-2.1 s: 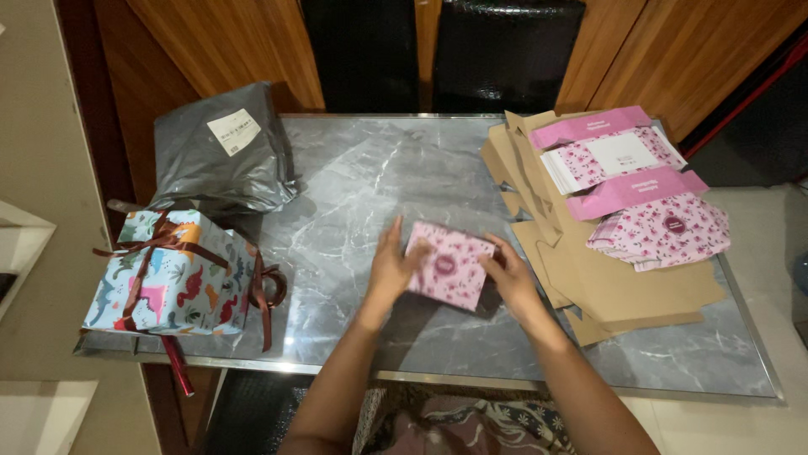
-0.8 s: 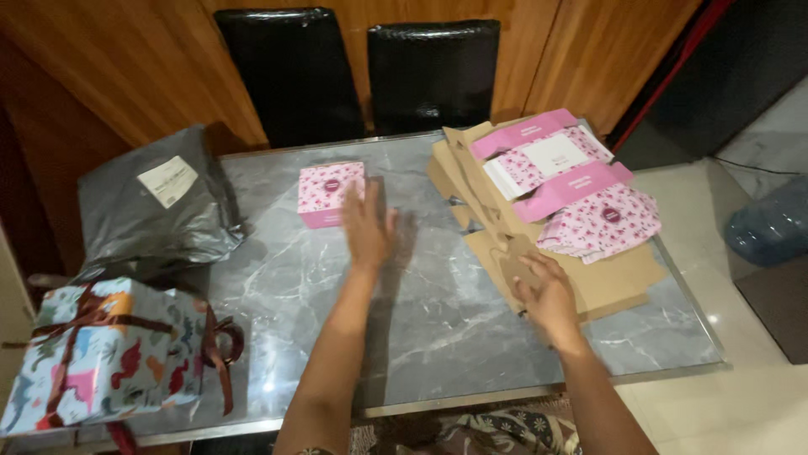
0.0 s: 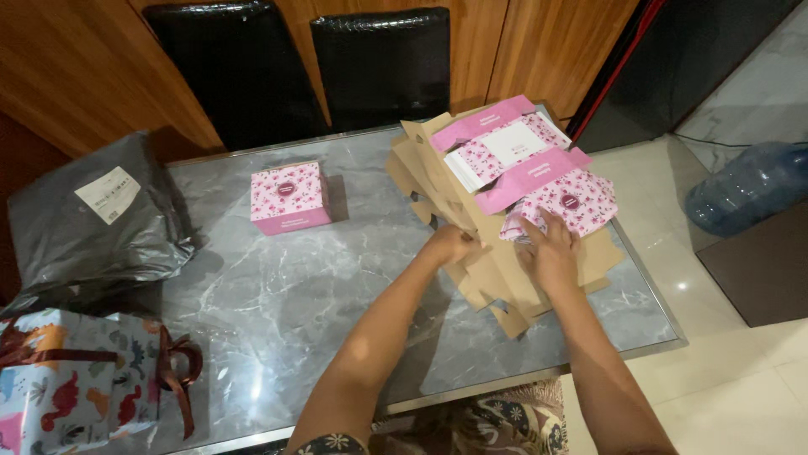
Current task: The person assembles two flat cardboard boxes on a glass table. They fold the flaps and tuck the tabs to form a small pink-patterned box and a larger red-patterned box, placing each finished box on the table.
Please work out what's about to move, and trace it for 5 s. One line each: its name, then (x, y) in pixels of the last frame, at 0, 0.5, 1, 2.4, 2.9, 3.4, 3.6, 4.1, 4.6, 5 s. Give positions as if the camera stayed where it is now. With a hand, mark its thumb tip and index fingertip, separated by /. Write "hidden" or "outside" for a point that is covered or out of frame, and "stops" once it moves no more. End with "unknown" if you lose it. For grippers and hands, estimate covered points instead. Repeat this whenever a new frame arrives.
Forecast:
red and brown patterned cardboard box: (499, 240) (497, 238) (475, 260) (377, 331) (350, 322) (348, 314) (346, 313) (338, 328) (322, 333) (325, 332)
left hand: (483, 246)/(479, 238) (479, 256)/(471, 253) (429, 262)/(435, 240) (286, 313)/(293, 287) (404, 338)/(402, 294) (393, 314)/(383, 285) (389, 313)/(374, 273) (376, 341)/(384, 304) (368, 350)/(366, 327) (364, 345)/(357, 336)
right hand: (521, 256)/(521, 221) (516, 250)/(509, 226) (512, 252)/(509, 238) (496, 266)/(502, 252) (427, 352)/(429, 327) (408, 343)/(417, 294) (398, 344)/(408, 298) (420, 323)/(411, 301) (419, 248)/(405, 199) (413, 243)/(407, 225)

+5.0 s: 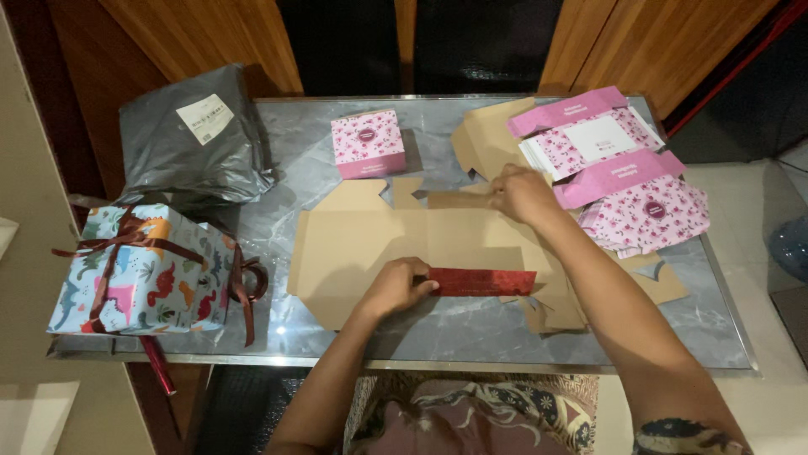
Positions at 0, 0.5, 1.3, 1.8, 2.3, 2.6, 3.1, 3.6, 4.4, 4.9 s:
red and brown patterned cardboard box: (429, 249) (432, 252) (436, 252) (432, 233) (431, 232) (432, 228) (428, 238) (430, 240) (430, 236) (424, 244)
left hand: (434, 286)/(427, 278) (445, 299)/(432, 225) (438, 315)/(455, 280) (438, 275)/(443, 257) (448, 270)/(449, 261) (468, 260)/(469, 260) (472, 260)/(476, 256) (478, 263)/(486, 256) (474, 272)/(487, 268) (474, 274)/(487, 267)
right hand: (492, 205)/(490, 187) (481, 254)/(463, 231) (597, 246)/(584, 230) (567, 242)/(565, 215) (537, 254)/(542, 246) (527, 257)/(535, 250) (534, 252)/(540, 246) (529, 259)/(535, 253) (521, 271)/(520, 264) (512, 271)/(517, 255)

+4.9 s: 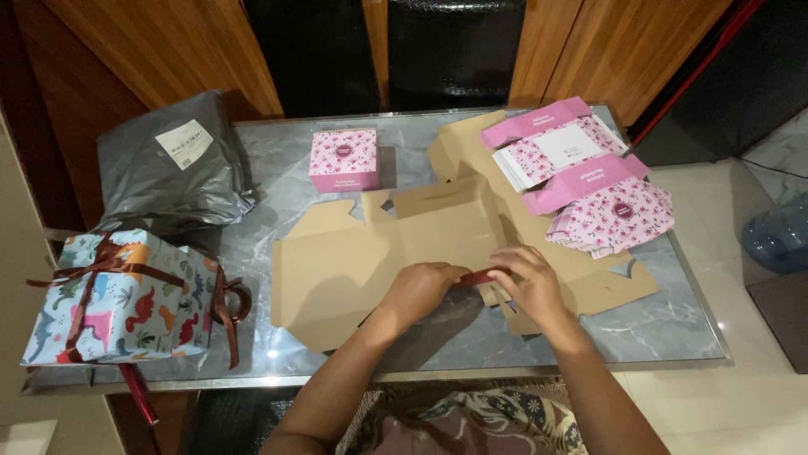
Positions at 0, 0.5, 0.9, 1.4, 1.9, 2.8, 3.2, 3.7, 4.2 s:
red and brown patterned cardboard box: (404, 253) (414, 259) (414, 260) (382, 272) (382, 257) (390, 245) (393, 226) (477, 178) (487, 212)
left hand: (453, 279)/(466, 272) (462, 309)/(475, 302) (456, 306)/(471, 294) (397, 231)/(433, 233) (415, 228)/(436, 218) (441, 236)/(463, 230) (492, 256)/(493, 246) (473, 274)/(468, 270) (444, 272)/(450, 257)
right hand: (491, 275)/(494, 259) (518, 241)/(540, 207) (508, 230)/(502, 204) (494, 226)/(483, 222) (500, 251)/(489, 241) (486, 272)/(477, 248) (508, 259)/(500, 228) (503, 283)/(512, 251) (530, 239)/(531, 225)

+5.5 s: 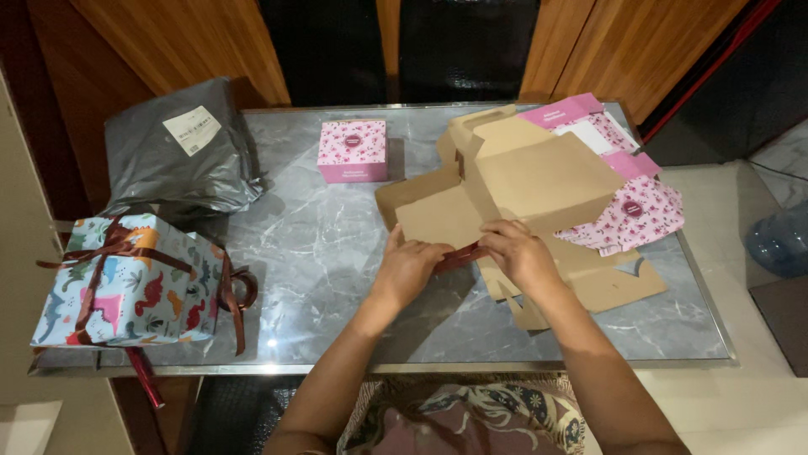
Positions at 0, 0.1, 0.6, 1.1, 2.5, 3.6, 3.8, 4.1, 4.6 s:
red and brown patterned cardboard box: (490, 196) (488, 199) (489, 207) (512, 196) (496, 212) (491, 222) (490, 221) (484, 220) (479, 222)
left hand: (438, 257)/(448, 251) (435, 260)/(446, 254) (406, 225)/(412, 209) (374, 202)/(422, 196) (413, 232)/(430, 236) (430, 228)/(446, 219) (434, 232)/(451, 224) (437, 233)/(456, 224) (420, 232)/(441, 216)
right hand: (488, 252)/(484, 242) (483, 252)/(480, 244) (475, 259)/(474, 252) (494, 262)/(493, 255) (527, 203)/(516, 184) (495, 230)/(492, 215) (493, 236)/(489, 224) (481, 235)/(484, 218) (498, 228)/(489, 213)

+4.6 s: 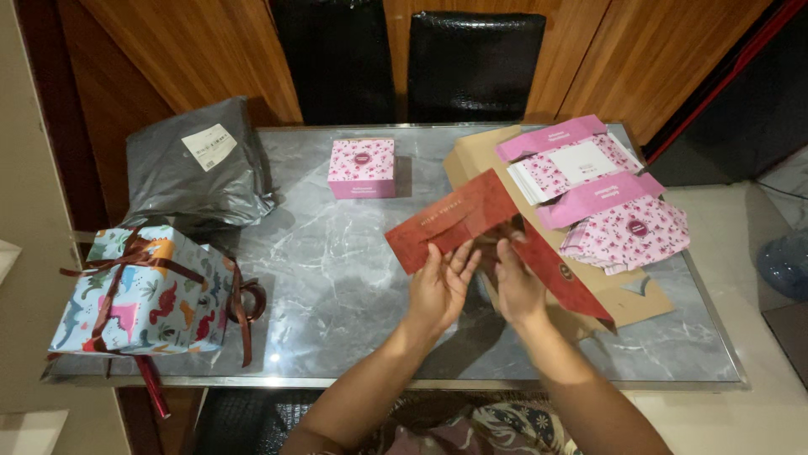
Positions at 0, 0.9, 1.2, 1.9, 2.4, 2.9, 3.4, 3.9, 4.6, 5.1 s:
red and brown patterned cardboard box: (486, 238) (422, 237) (408, 269) (422, 244) (422, 242) (421, 239) (422, 237) (428, 235) (473, 253) (473, 250)
left hand: (429, 246)/(449, 231) (361, 270)/(333, 226) (354, 283)/(327, 230) (361, 262)/(350, 243) (366, 256)/(364, 244) (363, 253)/(361, 241) (363, 255)/(372, 260) (373, 257)/(379, 270) (445, 316)/(420, 261) (434, 305)/(403, 256)
right hand: (505, 243)/(497, 229) (456, 298)/(450, 292) (466, 312)/(452, 308) (465, 276)/(482, 240) (459, 274)/(475, 237) (458, 275)/(475, 239) (457, 276)/(470, 245) (461, 277)/(471, 245) (497, 303)/(501, 274) (502, 302)/(504, 274)

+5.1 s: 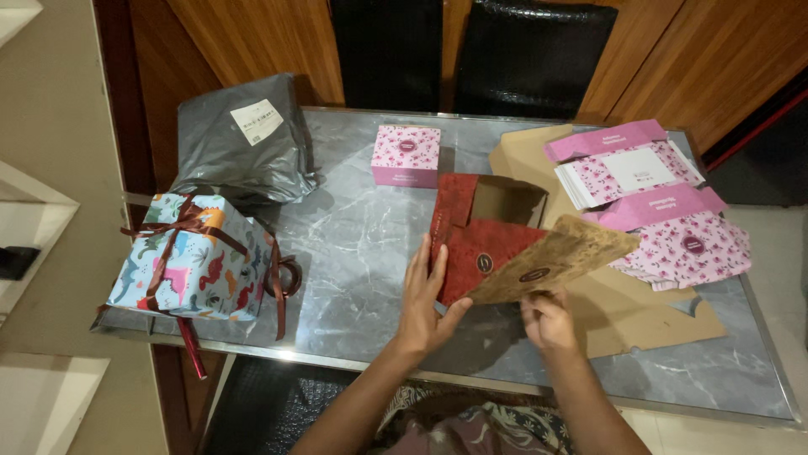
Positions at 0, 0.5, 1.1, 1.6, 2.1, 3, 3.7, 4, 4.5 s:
red and brown patterned cardboard box: (511, 246) (518, 243) (507, 233) (480, 224) (469, 217) (460, 225) (421, 233) (421, 233) (421, 240)
left hand: (469, 299)/(441, 246) (468, 299)/(451, 242) (454, 268)/(429, 233) (427, 242)/(421, 230) (416, 228)/(420, 228) (408, 222)/(416, 213) (373, 237)/(393, 217) (370, 244)/(388, 219) (374, 233)/(389, 215)
right hand: (534, 301)/(538, 273) (540, 300)/(545, 270) (529, 284)/(534, 258) (507, 268)/(521, 241) (498, 265)/(508, 231) (484, 273)/(511, 225) (461, 306)/(477, 276) (468, 308)/(487, 247) (472, 310)/(473, 262)

